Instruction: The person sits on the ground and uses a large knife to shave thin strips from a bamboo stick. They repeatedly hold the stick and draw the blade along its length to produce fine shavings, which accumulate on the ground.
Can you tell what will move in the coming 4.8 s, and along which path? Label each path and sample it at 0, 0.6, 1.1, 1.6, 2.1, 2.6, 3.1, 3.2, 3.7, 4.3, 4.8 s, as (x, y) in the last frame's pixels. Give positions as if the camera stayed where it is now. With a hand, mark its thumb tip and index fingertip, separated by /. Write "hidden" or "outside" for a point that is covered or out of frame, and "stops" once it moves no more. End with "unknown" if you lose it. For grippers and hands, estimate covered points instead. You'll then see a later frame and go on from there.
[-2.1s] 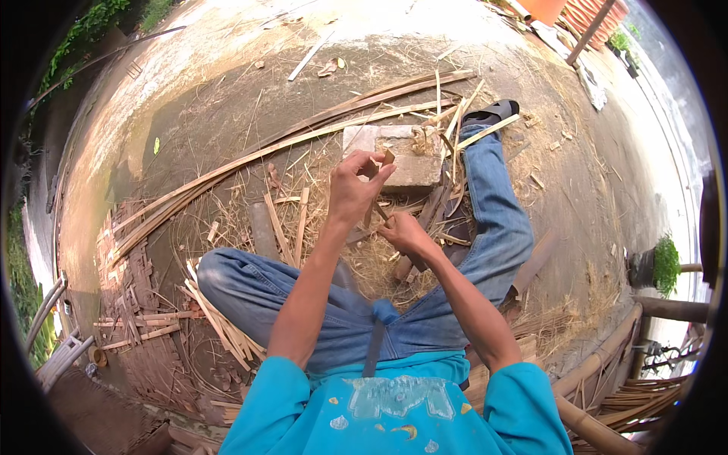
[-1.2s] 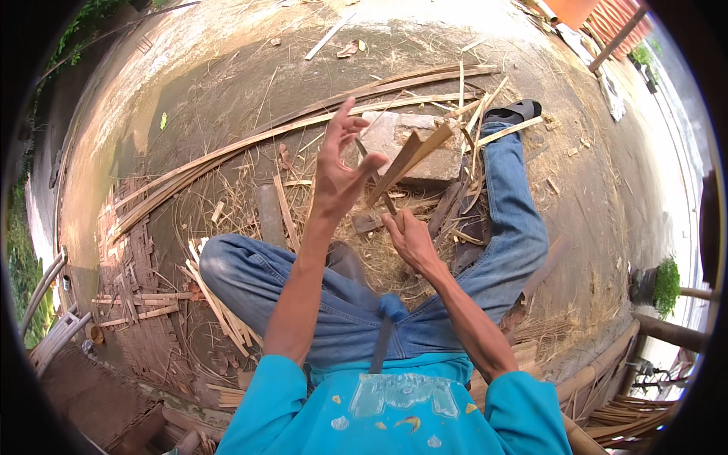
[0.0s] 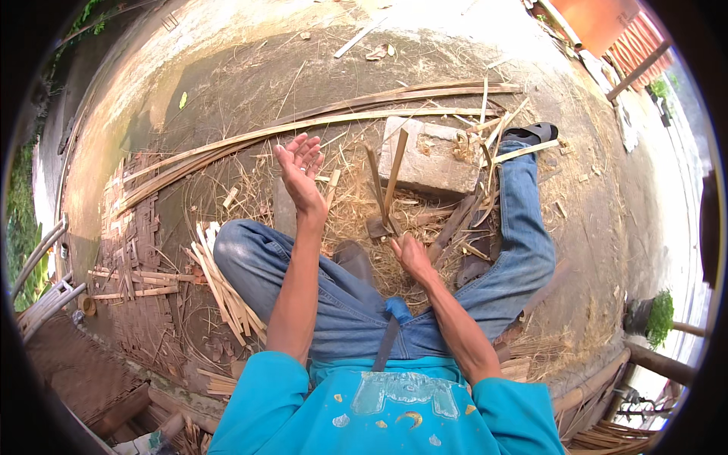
large knife with wooden handle: (384, 215) (386, 225) (386, 222) (389, 222) (406, 211) (401, 195) (415, 192) (411, 199) (404, 202) (402, 206) (401, 210)
flat pale bamboo strip: (377, 184) (393, 180) (368, 190) (340, 187) (351, 192) (378, 194) (372, 192) (375, 191) (383, 199) (383, 201) (384, 204)
tan split bamboo slat: (395, 173) (408, 174) (437, 189) stops
left hand: (275, 151)/(305, 139) (410, 175)/(407, 158) (365, 177)/(363, 161) (331, 175)/(329, 154) (352, 185)/(348, 163) (386, 203)/(386, 187) (385, 197)/(381, 187) (387, 202)/(384, 191) (394, 210)/(391, 198) (392, 211)/(391, 198) (388, 215)/(390, 197)
right hand: (391, 239)/(405, 244) (388, 240)/(400, 242) (389, 231)/(405, 229) (390, 228)/(403, 232) (398, 225)/(393, 235) (403, 213)/(393, 195) (409, 220)/(408, 189) (402, 230)/(405, 196) (413, 210)/(389, 202) (410, 212)/(387, 211) (407, 222)/(398, 197)

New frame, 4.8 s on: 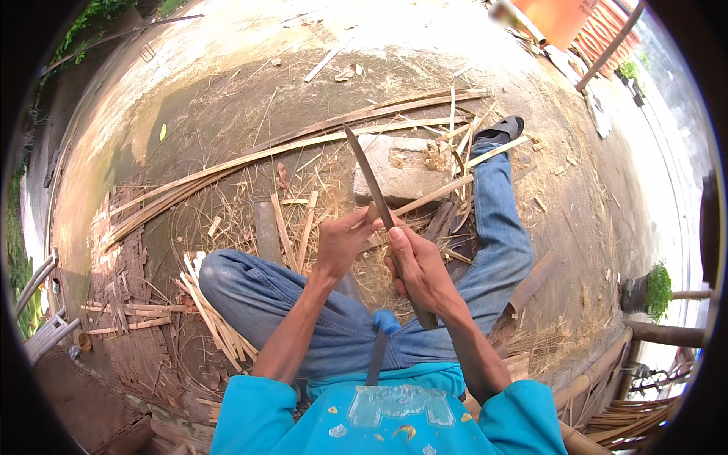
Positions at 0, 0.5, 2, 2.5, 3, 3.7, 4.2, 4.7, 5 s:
large knife with wooden handle: (387, 218) (396, 213) (418, 202) (392, 209) (386, 202) (383, 202) (384, 206) (375, 221) (356, 225)
flat pale bamboo strip: (371, 216) (375, 211) (389, 200) (373, 212) (368, 204) (371, 213) (374, 217) (367, 225) (343, 215)
thin curved bamboo shaving: hidden hidden (412, 186) (394, 192) (380, 175) (383, 180) (387, 181) (386, 187) (367, 185)
left hand: (375, 226)/(376, 209) (379, 229)/(372, 209) (336, 223)/(335, 228) (328, 201)/(336, 226) (375, 164)/(361, 196) (368, 175)/(368, 183) (376, 187)/(379, 210) (358, 195)/(363, 220) (331, 183)/(338, 208)
right hand: (393, 229)/(383, 207) (402, 224)/(390, 202) (422, 216)/(404, 218) (395, 219)/(386, 214) (385, 225)/(393, 205) (399, 224)/(400, 213) (399, 231)/(396, 225) (378, 244)/(379, 237) (357, 243)/(362, 235)

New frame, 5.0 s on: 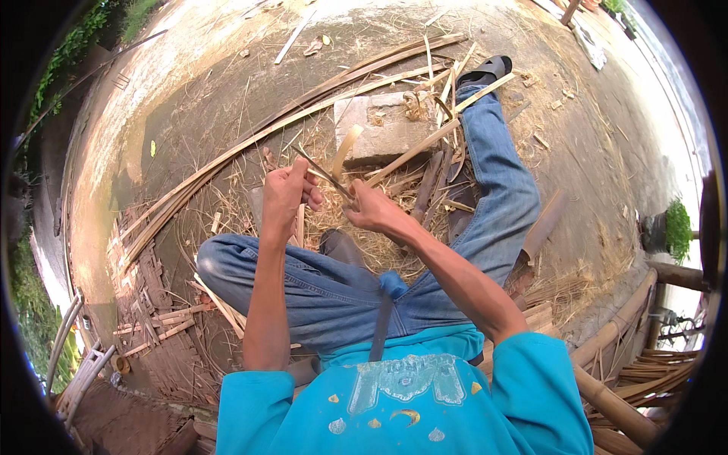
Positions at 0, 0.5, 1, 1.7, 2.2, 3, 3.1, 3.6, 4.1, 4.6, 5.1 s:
large knife with wooden handle: (345, 193) (312, 213) (324, 210) (335, 208) (340, 211) (330, 216) (310, 236) (337, 218) (339, 214) (343, 213) (329, 221)
flat pale bamboo strip: (322, 185) (313, 198) (313, 197) (310, 200) (308, 203) (307, 208) (306, 212) (308, 208) (306, 202) (309, 206) (308, 209)
thin curved bamboo shaving: (345, 151) (334, 158) (338, 149) (353, 148) (354, 139) (364, 146) (358, 146) (361, 142) (367, 147) (378, 152) (372, 154)
left hand: (303, 157)/(317, 180) (276, 185)/(296, 214) (272, 189)/(294, 219) (263, 194)/(285, 215) (262, 203)/(286, 225) (259, 206)/(290, 224) (262, 211)/(292, 228) (260, 206)/(295, 223) (254, 203)/(288, 218) (261, 204)/(296, 220) (260, 210)/(296, 223)
right hand: (349, 211)/(354, 202) (316, 231)/(331, 233) (325, 235)/(341, 237) (336, 223)/(348, 236) (343, 229)/(356, 240) (330, 236)/(342, 239) (318, 253)/(334, 254) (339, 238)/(355, 240) (340, 232)/(353, 240) (343, 234)/(355, 240) (337, 237)/(350, 242)

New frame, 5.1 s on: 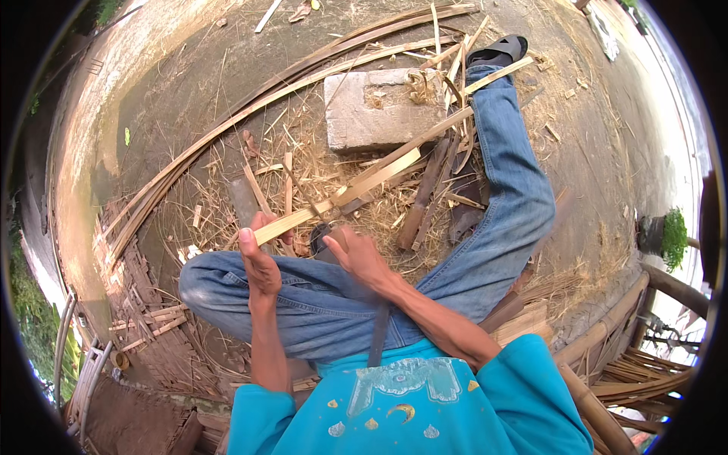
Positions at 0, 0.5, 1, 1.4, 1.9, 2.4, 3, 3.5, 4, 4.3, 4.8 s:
large knife with wooden handle: (320, 217) (318, 218) (311, 221) (318, 218) (352, 200) (323, 216) (307, 224) (351, 220) (326, 232) (341, 223) (325, 240)
flat pale bamboo strip: (296, 218) (294, 219) (293, 217) (293, 217) (281, 204) (287, 201) (289, 202) (285, 203) stops
thin curved bamboo shaving: (381, 175) (370, 161) (375, 160) (379, 158) (451, 160) stops
left hand: (239, 228)/(283, 232) (238, 227)/(281, 231) (237, 227)/(281, 230) (237, 226)/(280, 232) (211, 200)/(229, 207) (241, 199)/(245, 196) (245, 199)/(252, 197) (242, 196)/(250, 195) (239, 195)/(244, 199) stops
right hand: (329, 238)/(344, 238) (329, 238)/(340, 242) (321, 242)/(336, 240) (332, 236)/(345, 238) (360, 220)/(368, 229) (326, 233)/(341, 245) (321, 243)/(339, 253) (354, 235)/(371, 249) (338, 252)/(356, 261) (355, 243)/(368, 257) (338, 257)/(358, 270)

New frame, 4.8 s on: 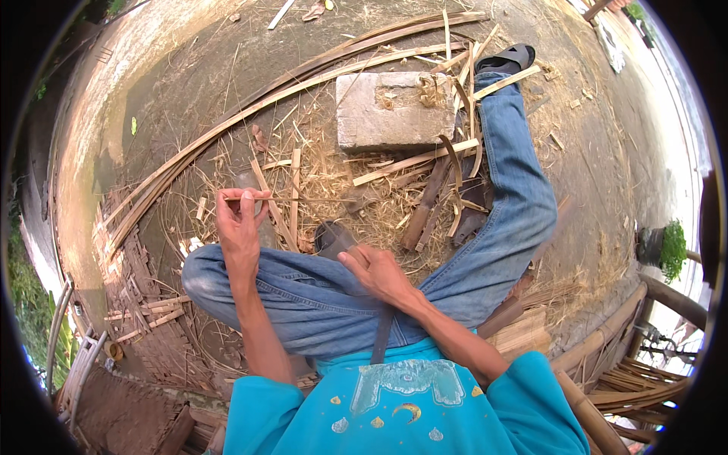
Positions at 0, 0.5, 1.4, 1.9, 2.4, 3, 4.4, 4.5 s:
large knife with wooden handle: (331, 237) (354, 229) (328, 229) (332, 231) (337, 217) (341, 211) (354, 210) (349, 207)
flat pale bamboo strip: (289, 199) (289, 197) (292, 199) (294, 203) (295, 205) (298, 208) (307, 210) (305, 207)
left hand: (247, 191)/(249, 195) (247, 188)/(250, 192) (249, 189)/(251, 180) (263, 195)/(270, 183) (261, 200)/(265, 185) (265, 204)/(268, 185) (271, 207)/(274, 186) (271, 204)/(274, 182)
right hand: (343, 254)/(363, 268) (362, 248)/(376, 261) (342, 253)/(357, 266) (347, 250)/(362, 263) (342, 247)/(356, 250) (342, 237)/(356, 248) (353, 230)/(365, 239) (350, 229)/(363, 237)

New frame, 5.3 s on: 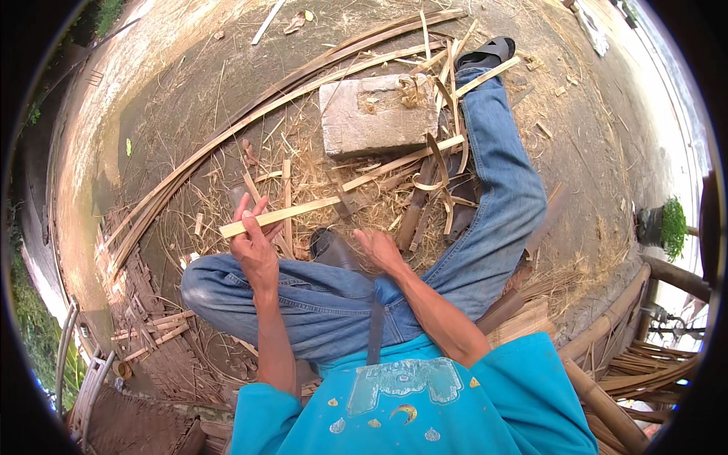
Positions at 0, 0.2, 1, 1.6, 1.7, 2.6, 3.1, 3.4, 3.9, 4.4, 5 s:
flat pale bamboo strip: (283, 214) (259, 187) (384, 156) (379, 153) (367, 157) (333, 190) (335, 193) (342, 185) (363, 169) (327, 182) (324, 196)
left hand: (242, 214)/(245, 196) (205, 214)/(212, 190) (361, 246)/(373, 243) (316, 172)/(314, 171) (298, 156)/(300, 155) (304, 164)/(316, 169) (304, 168)/(307, 169) (307, 169)/(309, 169) (302, 165)/(305, 162) (303, 169)/(308, 163) (291, 169)/(294, 168)
right hand: (355, 232)/(365, 243) (353, 221)/(365, 218) (407, 199)/(411, 168) (397, 195)/(397, 187) (381, 202)/(376, 210) (363, 226)/(362, 249) (365, 224)/(367, 249) (367, 217)/(362, 241) (373, 199)/(365, 224) (354, 219)/(355, 243) (355, 227)/(359, 247)

